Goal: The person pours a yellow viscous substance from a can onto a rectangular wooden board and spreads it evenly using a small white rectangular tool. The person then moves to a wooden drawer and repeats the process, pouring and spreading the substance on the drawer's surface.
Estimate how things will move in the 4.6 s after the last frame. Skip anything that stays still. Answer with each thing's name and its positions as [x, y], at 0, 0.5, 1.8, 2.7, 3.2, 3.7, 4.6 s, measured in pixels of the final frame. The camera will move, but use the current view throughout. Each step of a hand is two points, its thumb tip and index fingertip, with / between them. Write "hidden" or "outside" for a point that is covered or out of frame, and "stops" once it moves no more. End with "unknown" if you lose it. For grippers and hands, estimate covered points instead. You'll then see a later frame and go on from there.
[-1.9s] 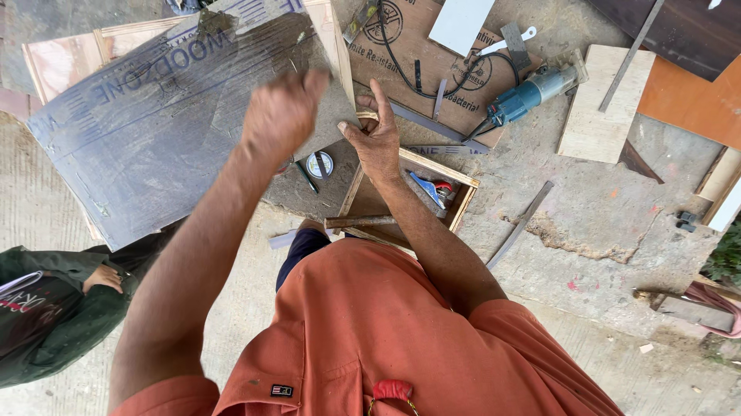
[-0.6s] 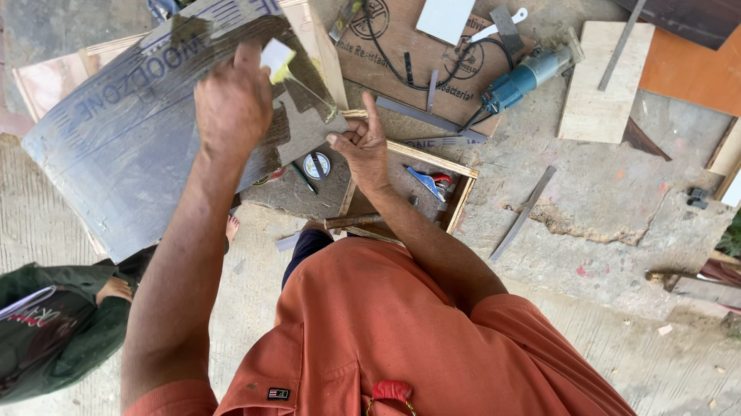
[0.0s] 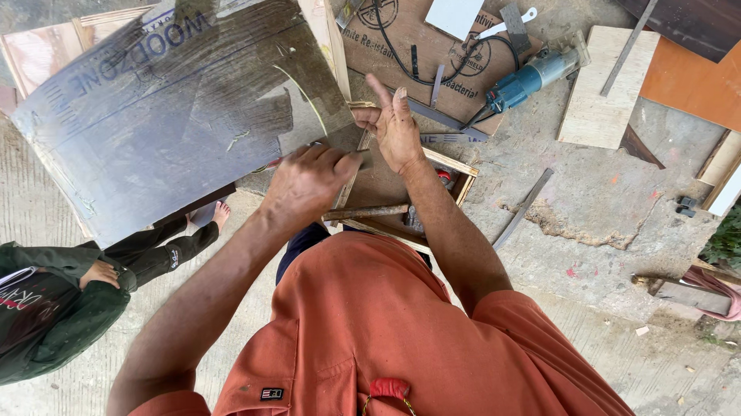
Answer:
dark laminate sheet printed WOODZONE: [179, 113] [168, 111] [185, 107] [213, 94] [201, 97] [185, 111] [185, 108]
small white rectangular spreader card: [269, 39] [258, 41] [269, 175] [58, 236] [91, 204] [283, 127] [133, 151]
left hand: [342, 155]/[349, 153] [240, 48]/[239, 46] [253, 192]/[244, 184] [47, 241]/[27, 238] [85, 210]/[68, 203] [269, 133]/[246, 118] [129, 153]/[105, 145]
right hand: [407, 91]/[369, 76] [354, 122]/[363, 80] [361, 113]/[377, 73] [377, 95]/[389, 58] [375, 100]/[376, 74] [369, 104]/[369, 79] [363, 108]/[363, 82]

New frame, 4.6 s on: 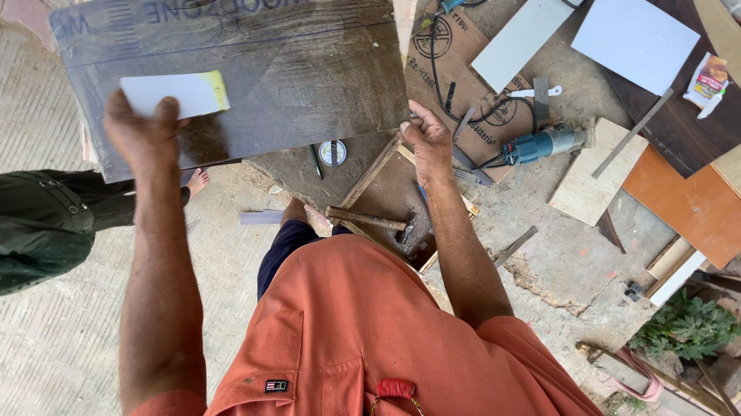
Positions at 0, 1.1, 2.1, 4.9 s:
dark laminate sheet printed WOODZONE: [237, 72] [241, 64] [252, 60] [219, 52]
small white rectangular spreader card: [175, 95] [179, 65] [48, 99] [79, 27]
left hand: [171, 95]/[149, 79] [170, 69]/[156, 56] [35, 100]/[13, 89] [48, 37]/[67, 45]
right hand: [402, 127]/[408, 104] [400, 128]/[406, 105] [412, 122]/[418, 99] [217, 140]/[215, 150]

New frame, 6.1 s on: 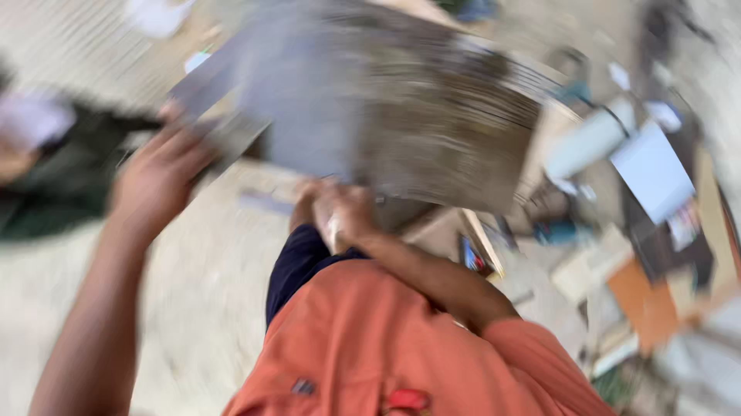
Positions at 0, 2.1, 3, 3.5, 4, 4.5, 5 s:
dark laminate sheet printed WOODZONE: [388, 104] hidden [593, 174] stops
small white rectangular spreader card: [232, 141] [279, 167] [284, 205] [237, 167] [232, 115] [248, 75] [287, 89]
open can of yellow glue: hidden [396, 174] [375, 159] [373, 158] [365, 201] [400, 161] [399, 122]
left hand: [190, 164]/[208, 153] [277, 183]/[276, 177] [279, 218]/[273, 205] [235, 177]/[231, 168] [232, 128]/[222, 106] [238, 89]/[229, 78] [268, 98]/[263, 88]
right hand: [319, 188]/[306, 187] [548, 214]/[558, 207] [353, 178]/[396, 134] [346, 170]/[373, 139] [335, 226]/[373, 173] [375, 182]/[431, 132] [387, 137]/[416, 97]

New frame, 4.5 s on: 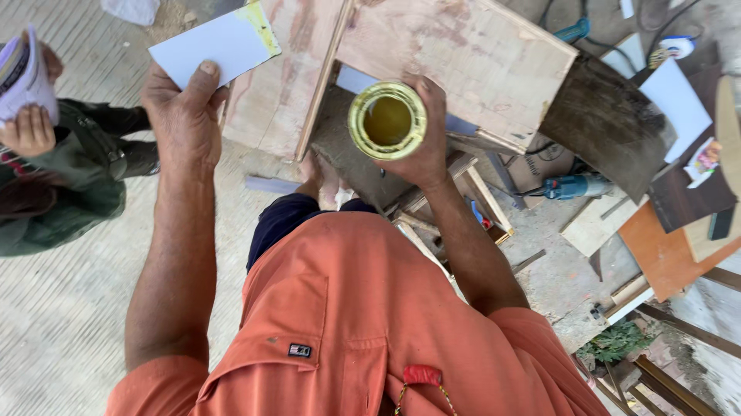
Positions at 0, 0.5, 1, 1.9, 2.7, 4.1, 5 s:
small white rectangular spreader card: [217, 46] [257, 54] [261, 41] [273, 32] [287, 36] [320, 51] [312, 52]
open can of yellow glue: [389, 120] [382, 76] outside outside outside [451, 9] outside
left hand: [209, 63]/[197, 52] [237, 67]/[231, 56] [246, 61]/[247, 57] [262, 50]/[261, 39] [278, 59]/[281, 49] [313, 79]/[311, 51] [305, 78]/[303, 51]
right hand: [368, 148]/[419, 85] [375, 98]/[397, 46] [383, 19]/outside outside outside [430, 18]/outside [463, 23]/outside

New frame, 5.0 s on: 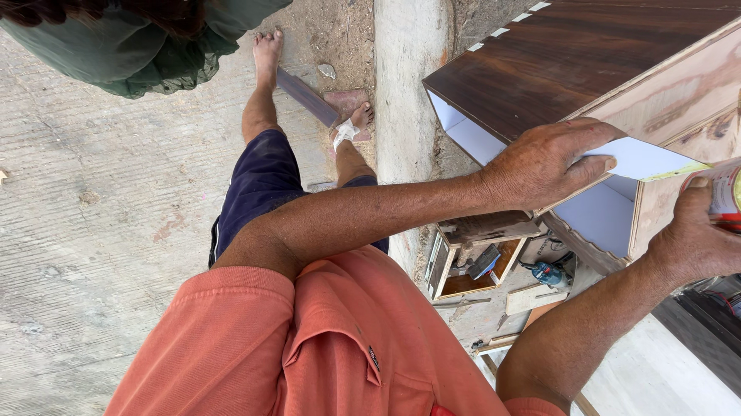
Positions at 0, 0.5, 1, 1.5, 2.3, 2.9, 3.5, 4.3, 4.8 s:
open can of yellow glue: [728, 199] [721, 202] [717, 201] [715, 200] [706, 206] [709, 207] [704, 208] stops
left hand: [608, 168]/[619, 136] [605, 166]/[616, 136] [604, 164]/[613, 131] [602, 164]/[610, 130] stops
right hand: [690, 193]/[729, 190] [687, 198]/[724, 196] [677, 201]/[726, 204] [675, 200]/[722, 201] [672, 205]/[711, 206] [674, 206]/[709, 202] [673, 205]/[705, 206] stops

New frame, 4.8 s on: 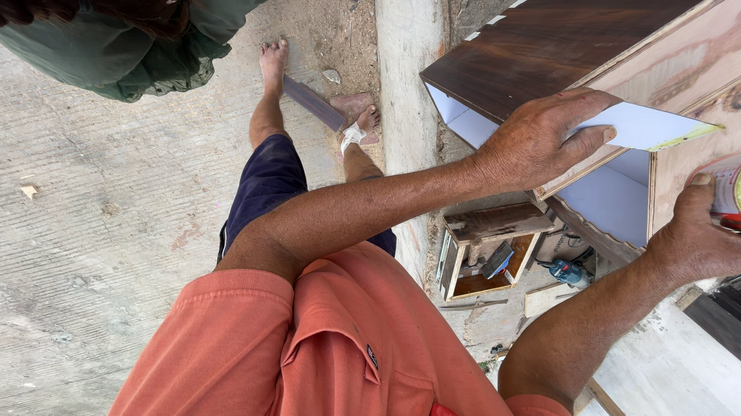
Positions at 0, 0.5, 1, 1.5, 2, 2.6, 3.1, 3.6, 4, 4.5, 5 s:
right hand: [693, 192]/[730, 187] [692, 193]/[733, 189] [693, 195]/[733, 189] [697, 195]/[735, 190] [695, 194]/[736, 188] [695, 194]/[738, 189] [695, 191]/[736, 188] [695, 189]/[739, 186] [698, 188]/outside [696, 188]/outside [695, 189]/outside

